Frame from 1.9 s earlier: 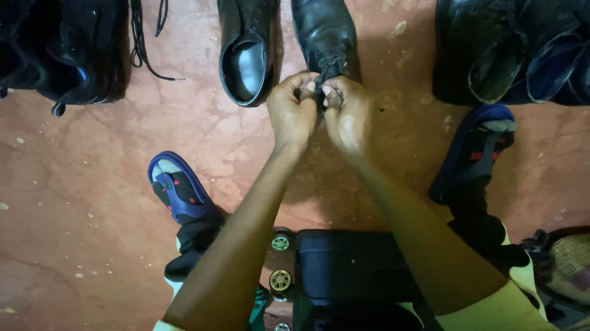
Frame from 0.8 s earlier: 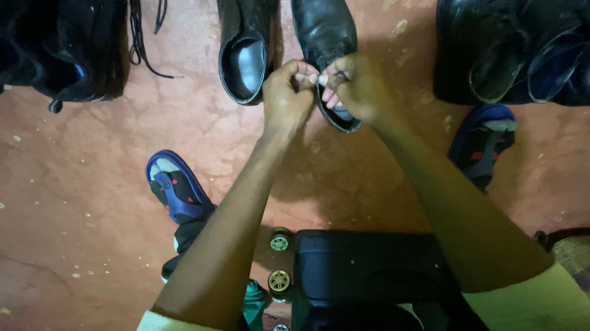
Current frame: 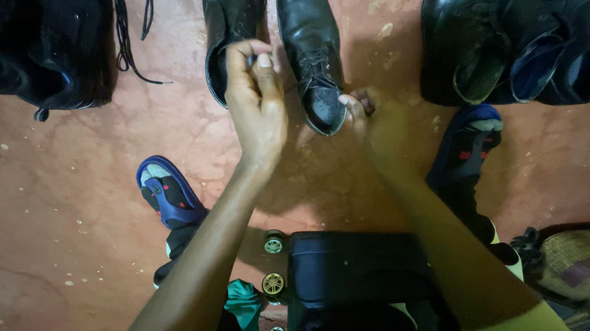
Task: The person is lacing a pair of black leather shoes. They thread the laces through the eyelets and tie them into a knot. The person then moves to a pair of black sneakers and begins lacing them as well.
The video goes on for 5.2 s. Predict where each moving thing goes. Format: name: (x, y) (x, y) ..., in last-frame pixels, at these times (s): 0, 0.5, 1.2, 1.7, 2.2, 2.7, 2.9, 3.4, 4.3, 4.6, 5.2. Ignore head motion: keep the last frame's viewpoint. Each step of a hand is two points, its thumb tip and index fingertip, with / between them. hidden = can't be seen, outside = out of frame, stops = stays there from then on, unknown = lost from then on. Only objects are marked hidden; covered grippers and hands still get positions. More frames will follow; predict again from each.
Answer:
thin black shoelace: (315, 77) (316, 72) (317, 73) (308, 71) (302, 69) (317, 64) (319, 62) (328, 73) (331, 73) (329, 70) (325, 70)
left hand: (263, 53)/(268, 51) (338, 96)/(340, 81) (327, 93)/(330, 81) (332, 99)/(335, 100) (318, 91)/(318, 70) (331, 77)/(324, 77) (328, 74)/(325, 72) (325, 82)/(320, 77) (332, 80)/(326, 74) (331, 79)/(322, 77) (327, 81)/(323, 78)
right hand: (353, 95)/(351, 92) (361, 81)/(365, 65) (332, 80)/(330, 69) (337, 73)/(333, 67) (336, 76)/(335, 67) (337, 75)/(335, 70) (337, 74)/(333, 67) (333, 78)/(329, 72) (339, 75)/(333, 72) (337, 77)/(333, 74) (334, 77)/(329, 73)

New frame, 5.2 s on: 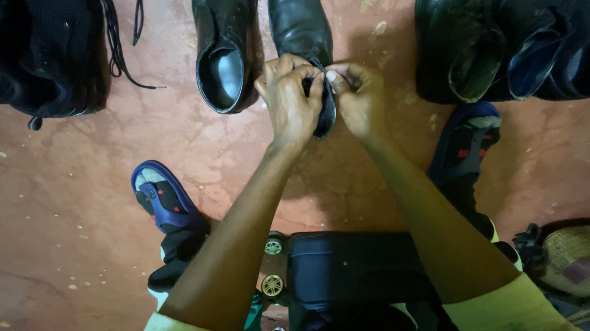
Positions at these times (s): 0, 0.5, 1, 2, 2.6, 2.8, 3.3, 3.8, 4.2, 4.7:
black leather dress shoe: (302, 42) (303, 41) (302, 38) (302, 45) (304, 50) (304, 46) (309, 52) (305, 58) (309, 61) (317, 55)
thin black shoelace: (321, 67) (319, 65) (322, 67) (331, 68) (317, 73) (306, 74) (303, 82) (308, 88) (315, 83) (335, 74)
left hand: (323, 79)/(318, 76) (317, 77)/(315, 77) (313, 75)/(315, 73) (318, 88)/(317, 86) (312, 100)/(282, 64) (299, 102)/(260, 82) (296, 111)/(275, 80) (285, 108)/(282, 69) (302, 115)/(291, 73) (322, 95)/(328, 67)
right hand: (330, 75)/(325, 70) (328, 70)/(324, 70) (330, 72)/(325, 69) (341, 67)/(340, 66) (339, 64)/(339, 70) (325, 65)/(325, 64) (328, 100)/(328, 94) (335, 108)/(330, 90) (346, 91)/(337, 89) (341, 68)/(339, 72)

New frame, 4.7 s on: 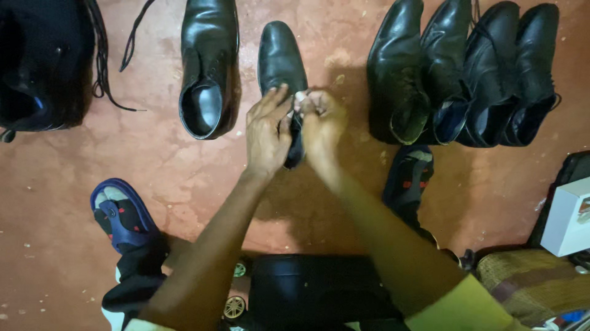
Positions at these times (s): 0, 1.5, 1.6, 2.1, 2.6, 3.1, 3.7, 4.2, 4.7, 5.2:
black leather dress shoe: (283, 83) (337, 42) stops
thin black shoelace: (297, 103) hidden hidden (342, 74) (342, 74) (342, 74) (342, 74) (342, 74) hidden hidden
thin black shoelace: hidden outside outside outside outside outside (257, 53) (386, 29) (284, 112) (395, 157)
left hand: (285, 118)/(291, 95) (314, 128)/(321, 116) (250, 119)/(264, 105) (105, 79)/(123, 64) (41, 71)/(76, 56) (26, 55)/(63, 47) (210, 119)/(214, 115) (258, 112)/(230, 89) (323, 193)/(313, 94) (250, 195)/(269, 186)
right hand: (303, 98)/(301, 101) (317, 108)/(313, 107) (279, 89)/(274, 85) (207, 91)/(202, 79) (111, 3)/outside (144, 35)/(146, 30) (329, 43)/(309, 15) outside (343, 116)/(320, 95) unknown

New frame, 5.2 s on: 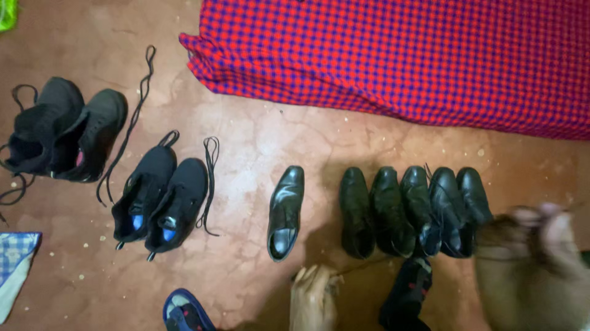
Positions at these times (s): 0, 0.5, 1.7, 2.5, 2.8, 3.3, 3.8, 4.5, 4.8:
thin black shoelace: (378, 261) (471, 221) (272, 245) (272, 226) (276, 222) (276, 227) (287, 221) (349, 179) (350, 169)
left hand: (325, 282)/(333, 277) (311, 277)/(316, 263) (283, 251)/(282, 252) (271, 242)/(273, 242) (270, 241)/(270, 241) (248, 238)/(259, 235) (240, 246)/(256, 250) (227, 243)/(236, 237) (220, 243)/(226, 233)
right hand: (544, 211)/(529, 203) (563, 141)/(541, 131) (276, 228)/(272, 224) (265, 234)/(262, 231) (265, 233)/(268, 230) (283, 219)/(278, 217) (337, 164)/(330, 173) (489, 54)/(482, 67) (513, 37)/(501, 52)

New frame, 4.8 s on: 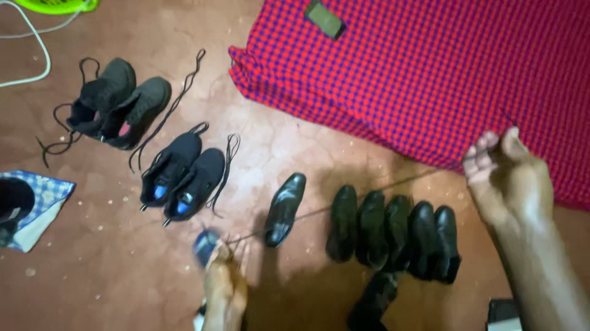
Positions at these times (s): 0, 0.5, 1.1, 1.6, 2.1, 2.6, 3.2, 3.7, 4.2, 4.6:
black leather dress shoe: (285, 210) (285, 210) (285, 210) (285, 210) (285, 210) (285, 210) (300, 199) (297, 202) stops
thin black shoelace: (355, 200) (320, 178) (307, 175) (333, 201) (407, 177) (357, 168) (347, 188) (344, 186) stops
left hand: (222, 241)/(228, 231) (172, 208)/(190, 210) (207, 206)/(195, 217) (247, 199)/(233, 214) (316, 201)/(312, 207) (292, 233)/(290, 233) (303, 228)/(302, 224) (282, 227)/(288, 224) (290, 225)/(290, 223) (291, 213)/(295, 213)
right hand: (516, 129)/(504, 139) (434, 102)/(432, 99) (430, 111)/(430, 105) (470, 154)/(465, 155) (520, 138)/(514, 133) (377, 190)/(375, 189) (308, 197)/(306, 201) (298, 203)/(298, 203) (292, 204)/(290, 204) (296, 206)/(294, 200)

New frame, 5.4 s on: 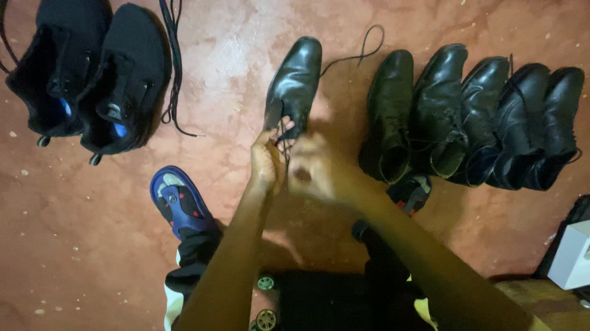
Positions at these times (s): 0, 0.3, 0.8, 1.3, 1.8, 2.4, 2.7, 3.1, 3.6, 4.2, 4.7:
black leather dress shoe: (292, 97) (290, 98) (290, 100) (294, 105) (295, 97) (302, 104) (298, 104) (295, 104) (294, 106) (296, 111) (307, 114)
thin black shoelace: (332, 64) (324, 68) (327, 85) (349, 103) (360, 67) (337, 86) (329, 91) (329, 88) (329, 92) (327, 102) (331, 131)
left hand: (275, 131)/(286, 122) (279, 129)/(291, 130) (277, 137)/(284, 142) (276, 133)/(291, 139) (295, 138)/(298, 145) (285, 130)/(254, 125) (293, 113)/(293, 103) (303, 121)/(303, 112) (308, 124)/(307, 113) (301, 126)/(302, 113) (286, 146)/(287, 129)
right hand: (291, 183)/(298, 178) (306, 135)/(311, 130) (316, 91)/(318, 97) (405, 114)/(386, 101) (404, 96)/(395, 77) (342, 102)/(341, 96) (330, 109)/(334, 102) (316, 111)/(323, 101) (311, 115)/(320, 106) (315, 123)/(313, 116) (326, 153)/(323, 145)

